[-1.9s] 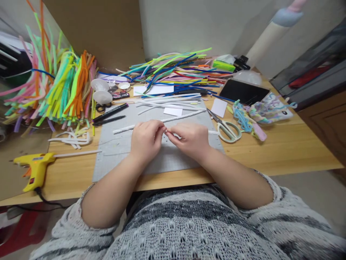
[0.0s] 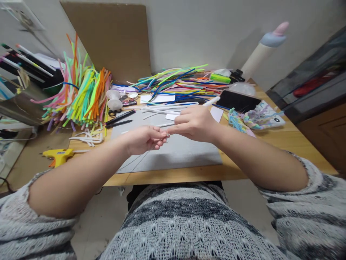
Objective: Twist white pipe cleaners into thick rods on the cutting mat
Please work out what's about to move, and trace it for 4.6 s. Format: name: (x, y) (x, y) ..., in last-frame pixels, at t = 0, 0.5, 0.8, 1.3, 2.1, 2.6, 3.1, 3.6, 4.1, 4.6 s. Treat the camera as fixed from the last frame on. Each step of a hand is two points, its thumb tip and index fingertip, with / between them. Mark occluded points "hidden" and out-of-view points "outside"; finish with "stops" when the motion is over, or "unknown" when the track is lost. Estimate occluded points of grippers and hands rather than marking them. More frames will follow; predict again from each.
thick white pipe cleaner rod with wire stem: (207, 105) (187, 101) (178, 114) (176, 117) (176, 115) (176, 115) (178, 117) stops
right hand: (171, 131)/(167, 133) (170, 129)/(168, 131) (183, 108)/(184, 107) (170, 121)/(172, 124) (167, 126)/(169, 127) (167, 125)/(170, 128) (174, 114)/(175, 121) (174, 117)/(174, 124) (174, 117)/(174, 124) (177, 114)/(177, 120)

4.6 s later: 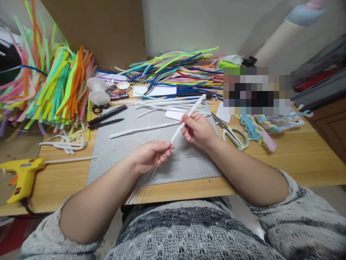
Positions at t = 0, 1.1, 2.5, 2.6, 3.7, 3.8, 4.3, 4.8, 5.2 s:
thick white pipe cleaner rod with wire stem: (187, 118) (148, 101) (221, 84) (224, 87) (219, 101) (219, 100) (220, 104) (220, 108) (183, 98)
thin white pipe cleaner: hidden hidden (257, 98) (260, 103) (238, 96) (236, 96) (237, 100) (243, 104) (173, 132)
left hand: (171, 144)/(174, 148) (150, 130)/(153, 129) (180, 133)/(177, 135) (180, 135)/(179, 137) (176, 139)/(170, 146) (176, 139)/(170, 148) (176, 140)/(173, 139) (176, 142)/(175, 147) (169, 134)/(165, 138)
right hand: (184, 114)/(181, 121) (163, 93)/(160, 94) (194, 121)/(184, 119) (195, 119)/(186, 121) (181, 132)/(178, 134) (179, 134)/(178, 137) (176, 137)/(176, 139) (179, 136)/(179, 138) (180, 135)/(179, 136)

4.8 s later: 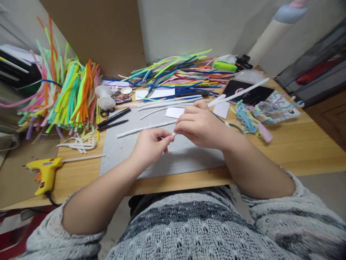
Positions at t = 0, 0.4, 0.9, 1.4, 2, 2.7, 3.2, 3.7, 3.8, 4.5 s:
thick white pipe cleaner rod with wire stem: (211, 103) (178, 97) (241, 150) (167, 134) (249, 109) (220, 131) (198, 130) (174, 139) (172, 139) (207, 129)
thin white pipe cleaner: (229, 98) (171, 127) (173, 140) (264, 59) (179, 139) (248, 153) (198, 181) (209, 174) (214, 172) (167, 146)
left hand: (175, 136)/(174, 141) (168, 129)/(165, 133) (174, 158)/(170, 165) (160, 141)/(161, 146) (169, 143)/(165, 153) (158, 140)/(163, 143) (159, 138)/(161, 142) (165, 149)/(165, 150) (164, 148)/(167, 147) (159, 139)/(161, 144)
right hand: (177, 130)/(177, 133) (177, 128)/(177, 130) (173, 132)/(174, 133) (175, 134)/(190, 141) (181, 141)/(182, 142) (177, 153)/(175, 157) (170, 144)/(166, 146) (175, 137)/(172, 144) (172, 139)/(172, 146) (168, 150)/(167, 153)

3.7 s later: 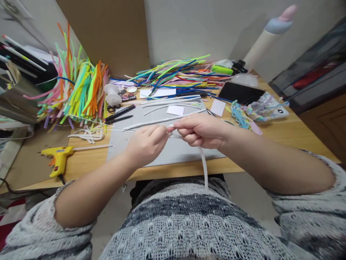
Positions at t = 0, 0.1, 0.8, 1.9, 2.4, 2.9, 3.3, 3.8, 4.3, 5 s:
thick white pipe cleaner rod with wire stem: (174, 128) (173, 127) (202, 119) (203, 114) (200, 151) (196, 123) (207, 151) (191, 133) (196, 113) (190, 132)
thin white pipe cleaner: (203, 156) (206, 154) (168, 134) (166, 133) (168, 135) (162, 134) (167, 135) (211, 137) (162, 134) (171, 155)
left hand: (167, 136)/(166, 138) (165, 135)/(168, 135) (162, 127)/(163, 132) (162, 130)/(161, 133) (163, 138)/(165, 142) (158, 129)/(159, 132) (165, 141)/(163, 144) (157, 134)/(160, 137) (161, 133)/(158, 132) (159, 127)/(159, 130)
right hand: (175, 126)/(173, 131) (172, 127)/(173, 132) (169, 137)/(168, 140) (169, 137)/(164, 137) (169, 133)/(172, 135) (168, 143)/(161, 145) (167, 131)/(170, 135) (172, 151)/(162, 151) (172, 138)/(160, 134) (170, 139)/(163, 131)

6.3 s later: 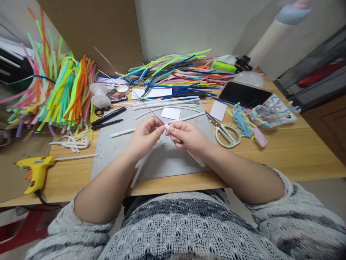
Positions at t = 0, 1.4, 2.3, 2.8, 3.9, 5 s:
thick white pipe cleaner rod with wire stem: (188, 149) (168, 134) (188, 140) (168, 134) (185, 160) (183, 155)
thin white pipe cleaner: (144, 160) (139, 168) (138, 167) (137, 166) (163, 139) hidden
left hand: (168, 126)/(163, 129) (167, 132)/(163, 136) (165, 130)/(162, 135) (167, 132)/(164, 133) (166, 138)/(165, 138) (164, 136)/(160, 136)
right hand: (168, 128)/(168, 135) (164, 136)/(168, 141) (167, 136)/(168, 138) (165, 134)/(168, 141) (164, 139)/(167, 146) (163, 140)/(164, 141)

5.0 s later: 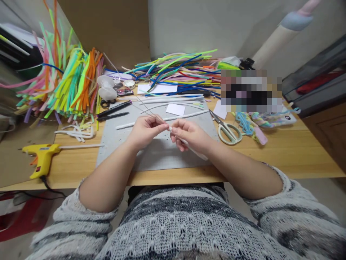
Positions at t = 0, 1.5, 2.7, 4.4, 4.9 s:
thick white pipe cleaner rod with wire stem: (189, 146) (176, 132) (175, 131) (193, 151) (194, 151)
thin white pipe cleaner: hidden hidden hidden (169, 129) (154, 136)
right hand: (170, 131)/(171, 133) (170, 134)/(171, 129) (173, 132)/(175, 134) (172, 125)/(173, 128) (174, 124)/(175, 126)

